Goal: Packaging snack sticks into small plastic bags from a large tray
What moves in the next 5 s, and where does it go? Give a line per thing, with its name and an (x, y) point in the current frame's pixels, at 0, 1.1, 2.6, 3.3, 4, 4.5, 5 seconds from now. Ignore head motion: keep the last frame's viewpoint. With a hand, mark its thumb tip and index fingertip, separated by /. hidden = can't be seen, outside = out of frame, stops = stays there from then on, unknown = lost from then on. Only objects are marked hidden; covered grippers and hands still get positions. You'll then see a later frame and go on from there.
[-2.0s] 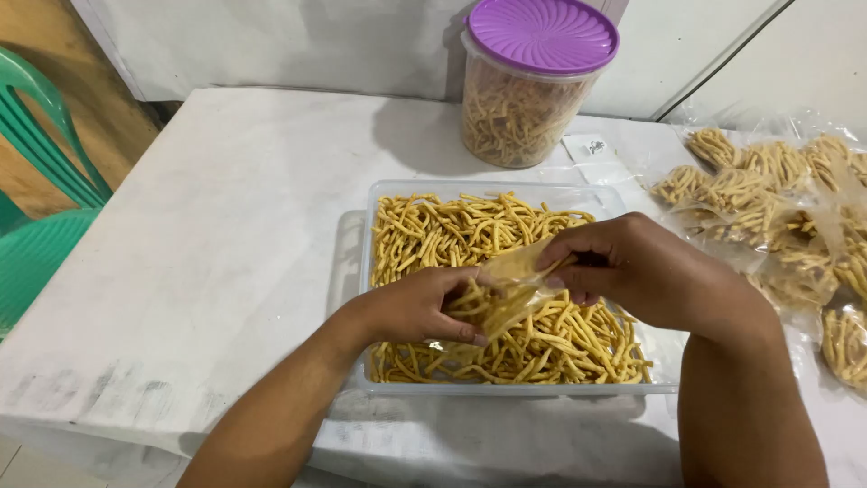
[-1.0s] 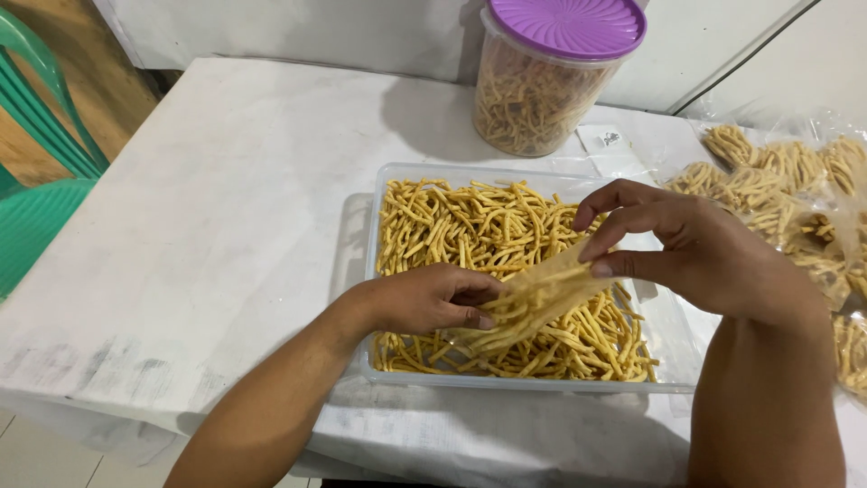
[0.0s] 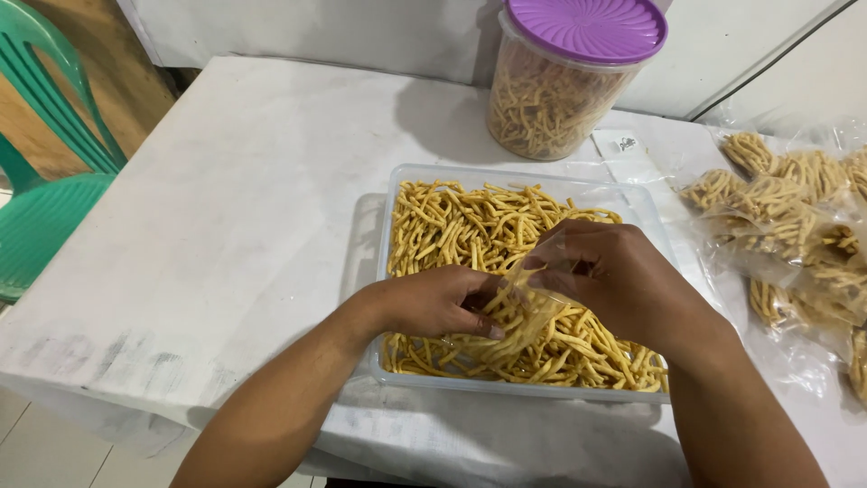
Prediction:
small clear plastic bag of snack sticks: (515, 319) (510, 332) (526, 283) (521, 280) (514, 325) (490, 336) (489, 339)
left hand: (502, 337)/(491, 323) (502, 342)/(486, 326) (508, 325)/(528, 274) (506, 308)/(523, 257) (496, 356)/(513, 323) (500, 356)/(480, 335) (499, 354)/(480, 338)
right hand: (529, 281)/(524, 271) (545, 301)/(539, 300) (609, 229)/(612, 254) (598, 254)/(567, 235) (553, 278)/(523, 279) (503, 288)/(494, 285) (501, 321)/(496, 321)

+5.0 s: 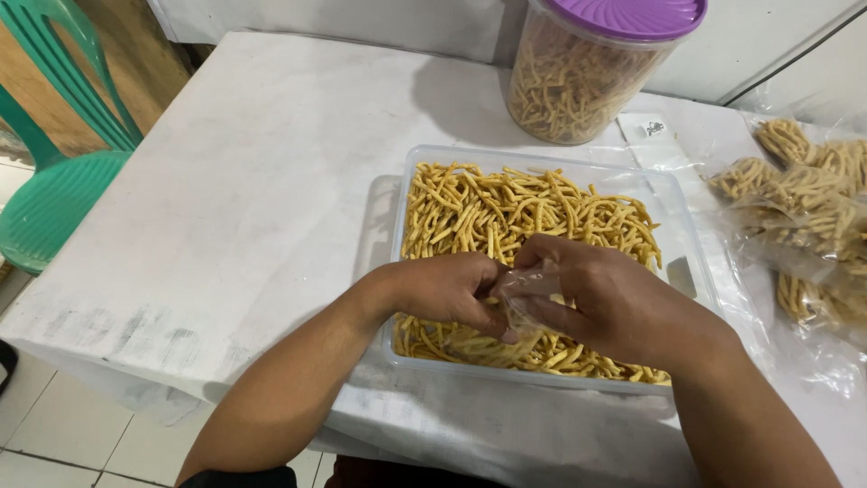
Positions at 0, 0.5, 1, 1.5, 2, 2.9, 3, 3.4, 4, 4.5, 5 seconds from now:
small clear plastic bag of snack sticks: (504, 325) (533, 324) (547, 295) (546, 286) (569, 267) (559, 254) (558, 255) (540, 270) (555, 260) (563, 250) (544, 267)
left hand: (513, 340)/(494, 324) (505, 344)/(514, 310) (526, 300)/(548, 274) (511, 286)/(538, 256) (509, 278)/(537, 244) (510, 269)/(533, 231) (514, 272)/(534, 230) (520, 281)/(541, 240) (519, 277)/(541, 242) (517, 266)/(539, 228) (518, 271)/(540, 232)
right hand: (517, 307)/(511, 307) (599, 316)/(565, 290) (629, 307)/(626, 317) (617, 290)/(605, 285) (673, 249)/(653, 241) (622, 210)/(629, 202) (618, 213)/(625, 205) (581, 224)/(575, 215) (633, 256)/(609, 247) (686, 208)/(658, 196) (609, 219)/(589, 213)

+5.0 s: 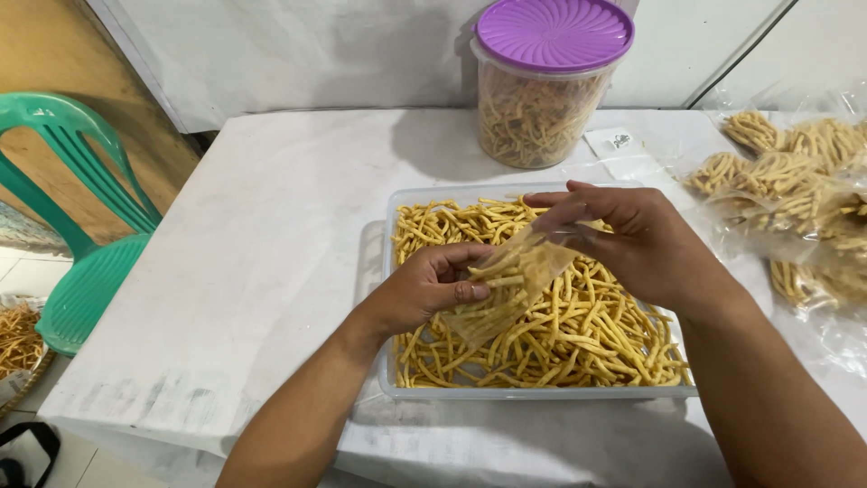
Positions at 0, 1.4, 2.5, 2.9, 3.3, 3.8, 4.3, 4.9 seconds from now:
small clear plastic bag of snack sticks: (507, 285) (492, 326) (498, 290) (500, 294) (501, 269) (453, 237) (476, 243) (508, 251)
left hand: (487, 292)/(505, 253) (500, 324)/(520, 307) (497, 313)/(510, 291) (494, 319)/(510, 291) (491, 311)/(512, 265) (469, 254)/(455, 216) (475, 259)/(471, 212) (490, 292)/(497, 239)
right hand: (550, 233)/(531, 231) (505, 331)/(489, 319) (540, 272)/(520, 239) (548, 264)/(535, 243) (577, 219)/(579, 192) (577, 292)/(551, 277) (582, 301)/(556, 288) (650, 217)/(650, 204)

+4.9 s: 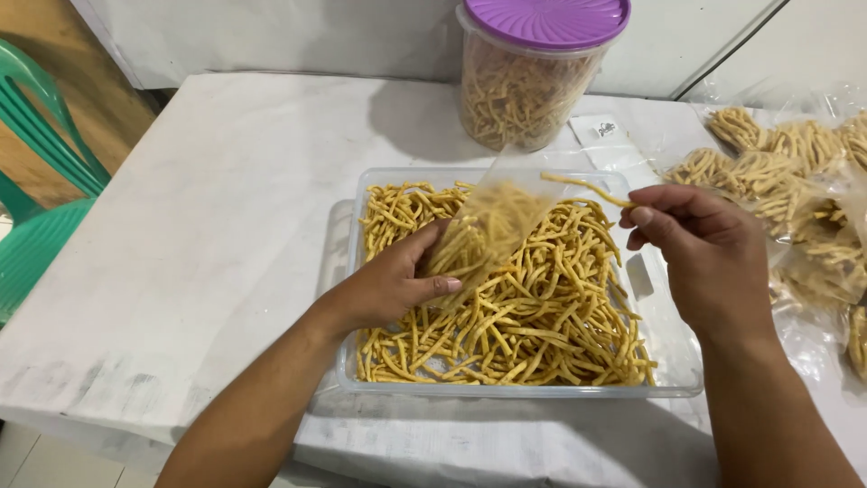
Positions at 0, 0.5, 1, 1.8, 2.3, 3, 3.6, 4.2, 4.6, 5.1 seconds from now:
small clear plastic bag of snack sticks: (481, 241) (501, 255) (509, 270) (498, 274) (489, 285) (477, 271) (478, 292) (472, 307) (471, 300) (480, 287)
long yellow snack stick: (587, 188) (621, 195) (563, 243) hidden hidden hidden hidden hidden hidden hidden
left hand: (459, 285)/(470, 227) (464, 300)/(480, 242) (465, 309)/(485, 254) (465, 304)/(485, 253) (467, 313)/(487, 263) (467, 299)/(479, 242) (464, 321)/(486, 272) (466, 336)/(478, 299) (472, 328)/(488, 300) (472, 302)/(491, 275)
right hand: (632, 214)/(632, 200) (679, 200)/(677, 191) (603, 246)/(596, 239) (583, 265)/(580, 265) (542, 285)/(543, 292) (591, 270)/(515, 254) (515, 301)/(502, 272) (499, 322)/(474, 288) (526, 293)/(531, 301) (562, 259)/(548, 262)

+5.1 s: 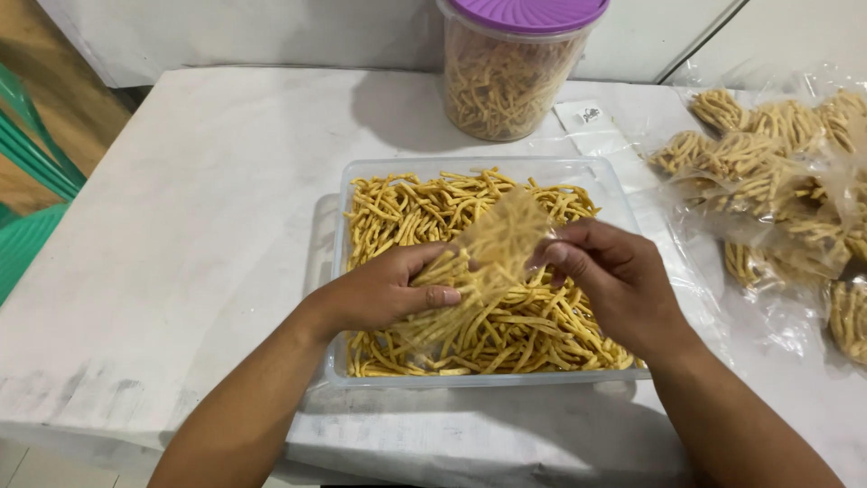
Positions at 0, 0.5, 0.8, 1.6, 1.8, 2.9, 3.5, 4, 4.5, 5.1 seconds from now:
small clear plastic bag of snack sticks: (467, 278) (433, 242) (426, 241) (458, 273) (464, 284) (467, 314) (442, 318) (443, 319) (442, 330) (442, 331)
yellow snack stick: hidden hidden (560, 279) (551, 244) (541, 237) (491, 284) hidden hidden hidden hidden
left hand: (459, 294)/(478, 266) (446, 258)/(446, 217) (436, 245)/(448, 216) (461, 315)/(470, 279) (461, 329)/(477, 291) (448, 340)/(480, 303) (447, 319)/(475, 300) (452, 328)/(477, 300) (453, 343)/(456, 323) (448, 355)/(458, 336)
right hand: (549, 247)/(534, 251) (568, 297)/(551, 299) (578, 274)/(563, 272) (602, 242)/(602, 221) (591, 232)/(585, 219) (533, 274)/(514, 275) (512, 254)/(478, 284) (488, 330)/(456, 318) (477, 348)/(445, 314) (457, 356)/(423, 320)

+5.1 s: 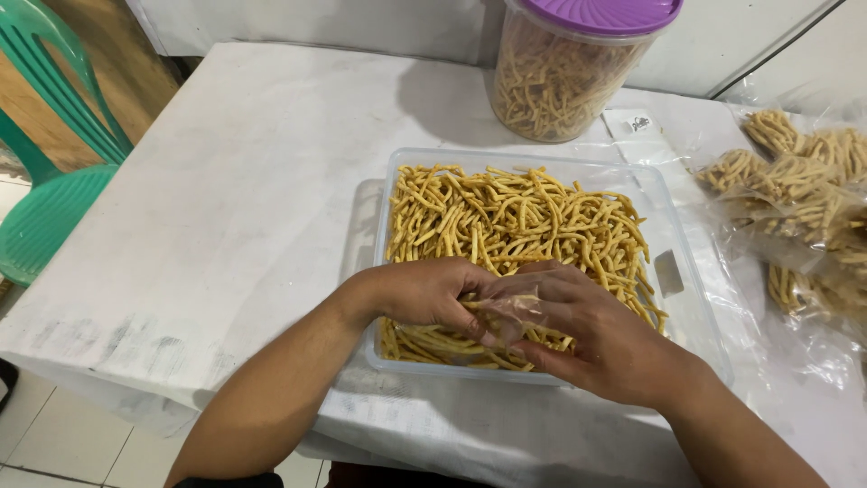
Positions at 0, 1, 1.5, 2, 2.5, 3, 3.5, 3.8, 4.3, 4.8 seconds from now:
small clear plastic bag of snack sticks: (485, 323) (518, 284) (554, 294) (630, 256) outside (824, 214) (813, 202) (799, 206) stops
left hand: (490, 346)/(500, 329) (536, 299)/(552, 273) (569, 249)/(574, 260) (572, 202)/(577, 197) (468, 201)/(476, 178) (447, 211)/(442, 166) (444, 215)/(442, 173) (443, 208)/(441, 173) (450, 205)/(446, 172) (452, 205)/(446, 172)
right hand: (508, 347)/(478, 307) (540, 277)/(549, 273) (577, 273)/(589, 264) (698, 226)/(700, 229) outside (842, 227)/(854, 208) (848, 227)/(852, 207) outside outside (490, 365)/(536, 313)

